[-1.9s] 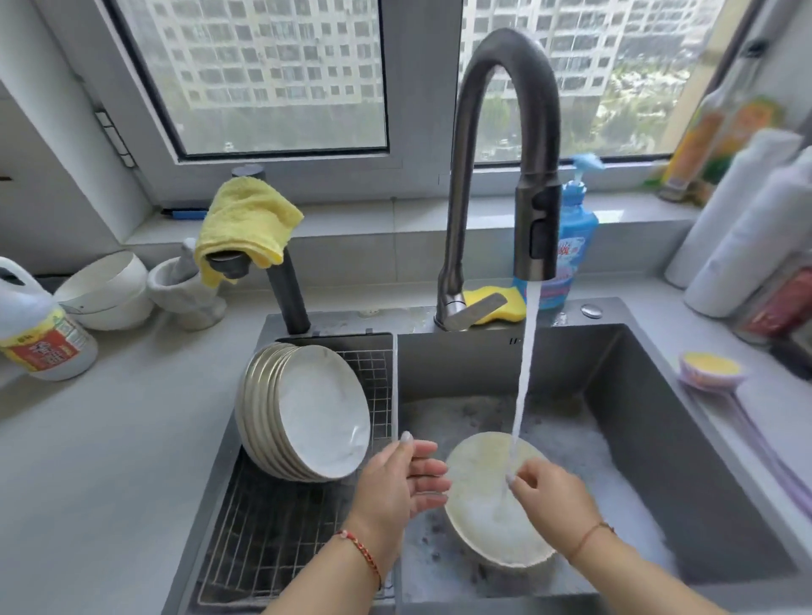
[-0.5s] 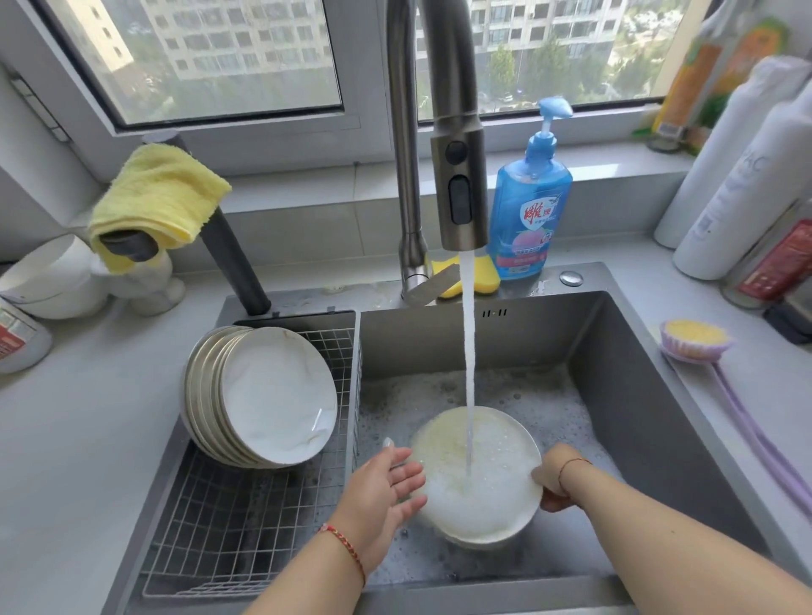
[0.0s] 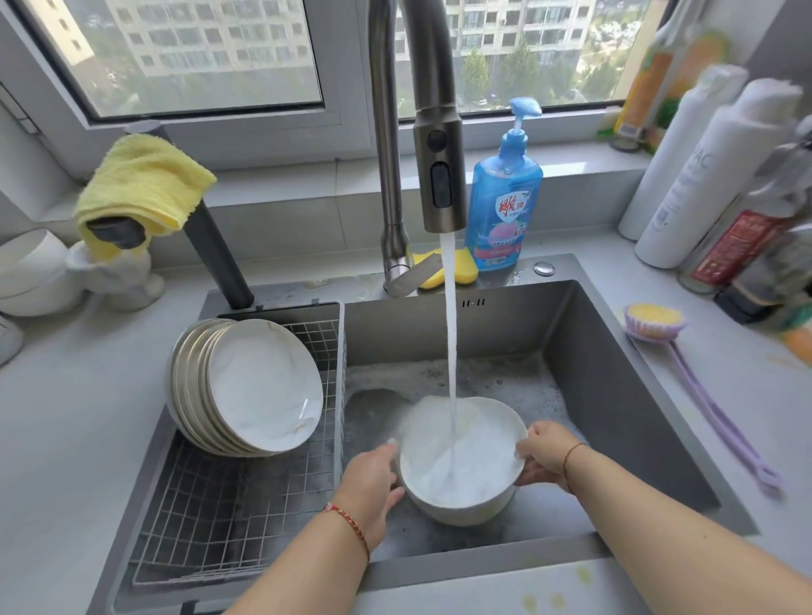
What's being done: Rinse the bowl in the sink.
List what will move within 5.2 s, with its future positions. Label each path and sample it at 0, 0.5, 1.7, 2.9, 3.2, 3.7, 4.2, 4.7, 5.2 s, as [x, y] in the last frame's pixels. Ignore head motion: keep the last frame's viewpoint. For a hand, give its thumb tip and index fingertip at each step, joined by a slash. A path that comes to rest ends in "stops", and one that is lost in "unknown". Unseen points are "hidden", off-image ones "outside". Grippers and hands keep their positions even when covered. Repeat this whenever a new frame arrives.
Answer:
white shallow bowl: [461, 458] [446, 420] [439, 422] [465, 413] [469, 410] [487, 430] [475, 398] [446, 404] [424, 404]
left hand: [398, 443]/[397, 446] [394, 415]/[428, 427] [375, 406]/[417, 419] [411, 388]/[434, 401] [471, 394]/[470, 389] [443, 348]/[452, 345] [412, 383]/[425, 385] [409, 387]/[425, 387] [408, 387]/[410, 386]
right hand: [523, 457]/[522, 449] [511, 433]/[533, 428] [477, 430]/[470, 415] [455, 493]/[438, 450] [482, 443]/[480, 446] [492, 452]/[480, 439] [517, 406]/[492, 385] [512, 414]/[485, 389] [477, 406]/[461, 401]

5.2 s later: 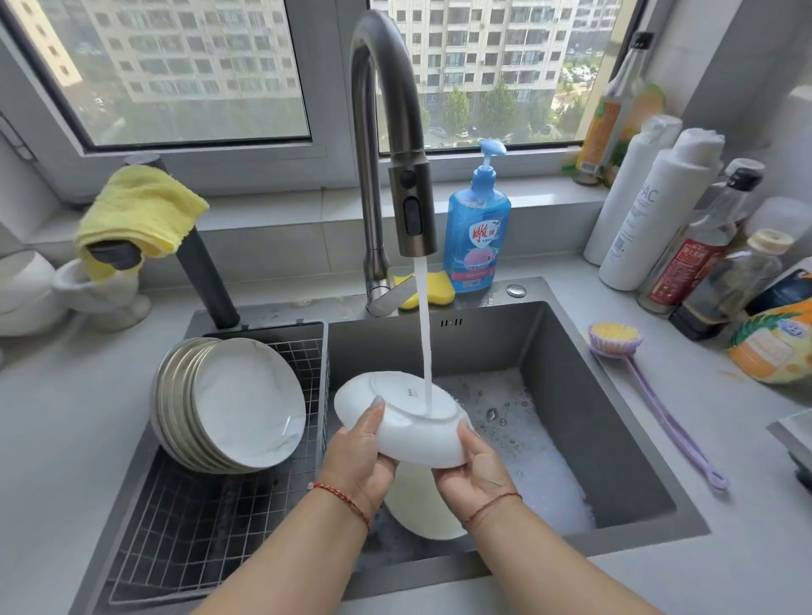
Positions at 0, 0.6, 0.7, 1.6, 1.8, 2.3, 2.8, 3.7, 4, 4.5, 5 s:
white shallow bowl: [403, 417] [446, 421] [443, 419] [434, 434] [416, 430] [427, 424] [457, 422] [442, 413] [443, 447] [415, 474] [376, 429]
left hand: [388, 400]/[390, 400] [400, 445]/[403, 453] [394, 412]/[395, 422] [373, 388]/[406, 387] [362, 391]/[391, 386] [387, 381]/[389, 370] [432, 377]/[429, 366] [393, 406]/[400, 403] [384, 460]/[390, 452] [386, 462]/[392, 470] [329, 422]/[357, 421]
right hand: [453, 419]/[438, 414] [451, 427]/[452, 403] [441, 442]/[439, 416] [388, 413]/[378, 377] [421, 423]/[427, 385] [397, 486]/[389, 440] [463, 433]/[455, 419] [493, 412]/[478, 401] [490, 433]/[471, 433] [419, 465]/[409, 450] [365, 429]/[355, 425]

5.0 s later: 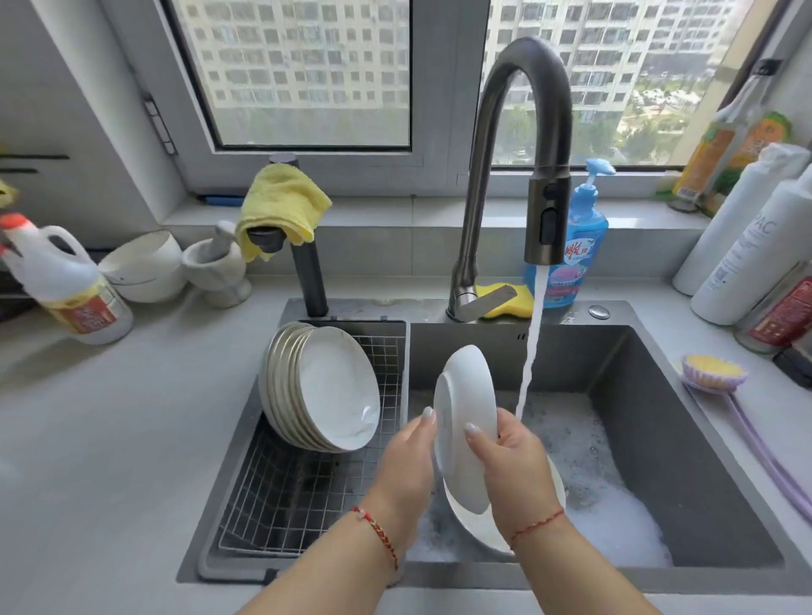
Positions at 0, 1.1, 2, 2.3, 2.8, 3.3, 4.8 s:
white shallow bowl: [466, 427] [328, 378] [345, 385] stops
white shallow bowl: [497, 514] [497, 514] [497, 514] [497, 514] [497, 514] [507, 471] [543, 410]
left hand: [429, 413]/[458, 416] [262, 374]/[295, 378] [256, 389]/[289, 388] [308, 401]/[337, 410] [388, 422]/[410, 434] [418, 425]/[436, 435] [451, 429]/[456, 432]
right hand: [465, 425]/[456, 419] [313, 386]/[319, 403] [317, 387]/[316, 383] [387, 435]/[391, 460] [566, 474]/[571, 476] [557, 496]/[556, 493] [576, 451]/[562, 411]

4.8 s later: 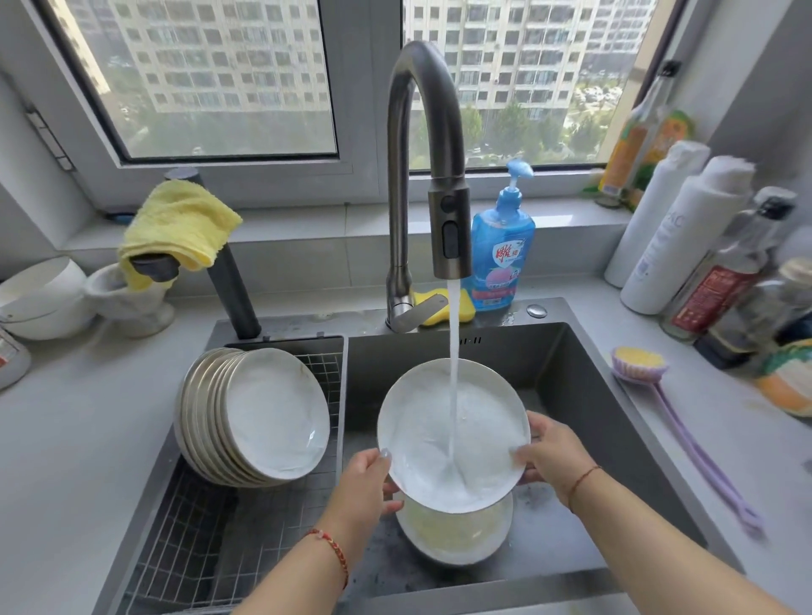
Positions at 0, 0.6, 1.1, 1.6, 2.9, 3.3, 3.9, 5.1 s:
white shallow bowl: [453, 435] [434, 442] [462, 457] [443, 451] [491, 454] [484, 439] [448, 446] [451, 455]
left hand: [385, 451]/[392, 452] [376, 440]/[398, 440] [389, 429]/[420, 430] [388, 427]/[401, 423] [434, 381]/[438, 395] [424, 423]/[435, 429] [396, 444]/[402, 442] [404, 401]/[412, 410]
right hand: [514, 459]/[499, 418] [479, 447]/[484, 425] [403, 455]/[384, 422] [486, 497]/[467, 476] [488, 478]/[478, 459] [504, 436]/[494, 418] [498, 447]/[482, 437] [430, 507]/[428, 501]

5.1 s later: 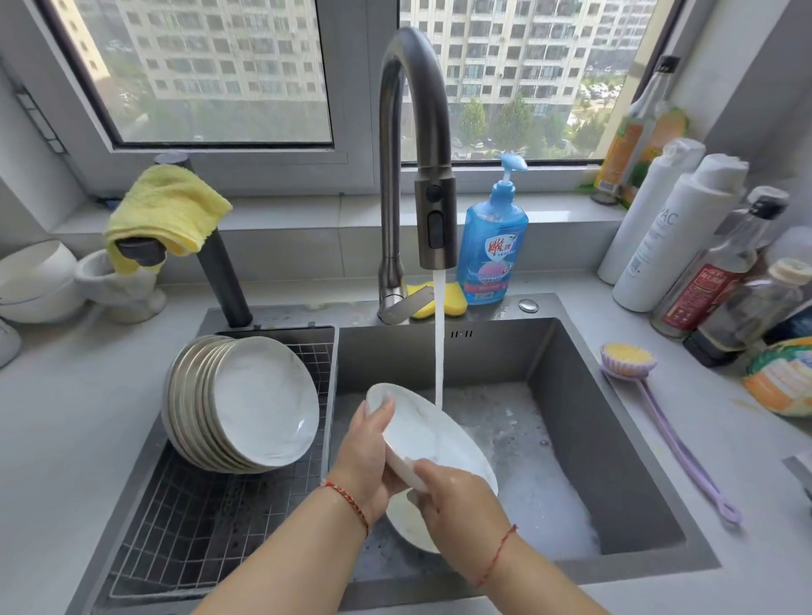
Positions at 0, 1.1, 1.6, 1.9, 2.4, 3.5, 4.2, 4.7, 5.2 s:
white shallow bowl: [433, 444] [435, 427] [450, 439] [460, 435] [433, 414] [444, 445] [453, 459] [376, 408] [274, 389]
left hand: [391, 391]/[399, 400] [391, 379]/[392, 374] [430, 369]/[406, 364] [400, 371]/[411, 379] [386, 419]/[390, 421] [384, 471]/[386, 477] [397, 450]/[406, 457] [339, 428]/[351, 422] [192, 399]/[228, 384]
right hand: [412, 496]/[411, 490] [431, 494]/[425, 448] [459, 475]/[452, 473] [486, 463]/[466, 437] [471, 389]/[453, 394] [462, 430]/[455, 419] [441, 519]/[430, 511] [357, 446]/[354, 426] [247, 394]/[243, 383]

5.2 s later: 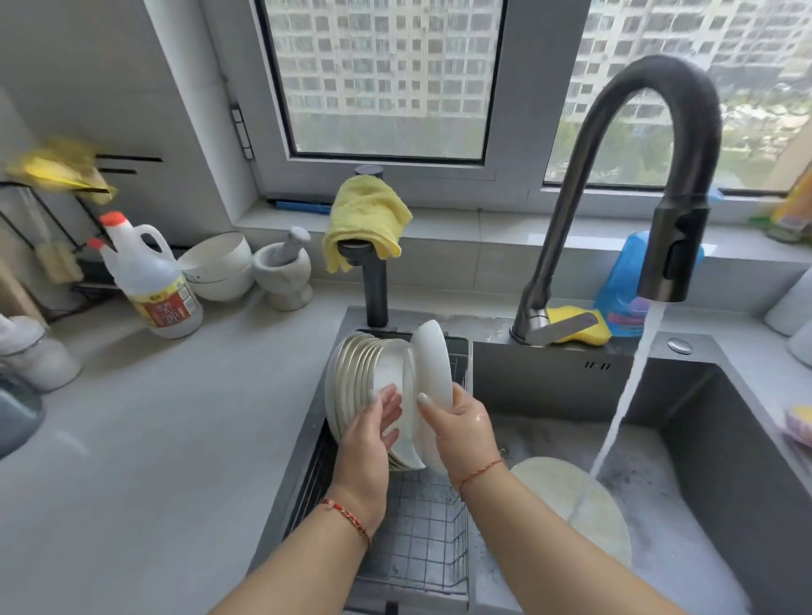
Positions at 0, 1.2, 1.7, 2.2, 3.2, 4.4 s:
white shallow bowl: [431, 393] [412, 400] stops
white shallow bowl: [571, 511] [571, 511] [571, 511] [571, 511] [589, 516] [593, 474]
left hand: [375, 391]/[398, 383] [368, 397]/[402, 406] [499, 438]/[525, 460] [514, 457]/[535, 478] [512, 464]/[531, 483] [526, 444]/[530, 437]
right hand: [418, 395]/[415, 384] [421, 391]/[410, 412] [603, 502]/[615, 529] [631, 549]/[637, 548] [650, 523]/[656, 512] [580, 526]/[544, 498]

